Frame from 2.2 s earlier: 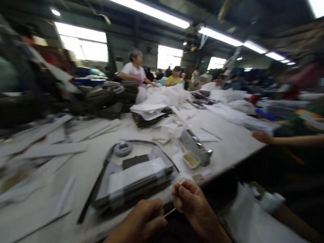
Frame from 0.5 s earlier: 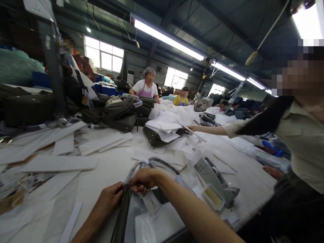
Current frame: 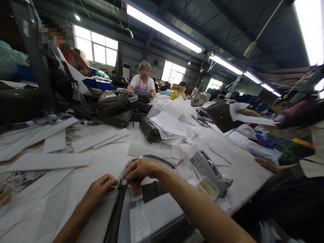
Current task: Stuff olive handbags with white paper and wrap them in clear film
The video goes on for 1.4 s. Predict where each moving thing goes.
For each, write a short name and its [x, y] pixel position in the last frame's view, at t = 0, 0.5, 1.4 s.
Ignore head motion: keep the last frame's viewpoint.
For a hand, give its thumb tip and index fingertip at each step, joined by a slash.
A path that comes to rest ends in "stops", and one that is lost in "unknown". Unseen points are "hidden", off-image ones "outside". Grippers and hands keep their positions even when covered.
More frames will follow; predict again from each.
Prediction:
brown cardboard tag: [136, 188] [108, 181] [115, 179]
left hand: [119, 178]/[116, 185] [117, 177]/[117, 179] [111, 172]/[112, 177]
right hand: [126, 181]/[126, 178] [117, 182]/[117, 175] [115, 178]/[123, 177]

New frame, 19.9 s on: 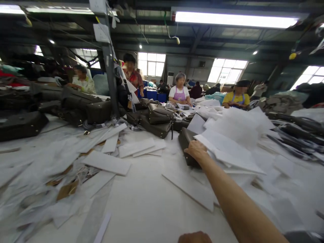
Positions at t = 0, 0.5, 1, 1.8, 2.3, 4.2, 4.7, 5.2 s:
olive handbag with gold clasp: [189, 146] [207, 131] [227, 103] outside stops
thin white wrapping sheet: hidden hidden hidden hidden hidden [229, 144] [232, 142] [234, 132]
right hand: [186, 151]/[190, 147] [209, 125]/[212, 127] [273, 117]/[265, 110] outside outside [209, 168]/[213, 162] [218, 168]/[218, 169] [254, 140]/[251, 140]

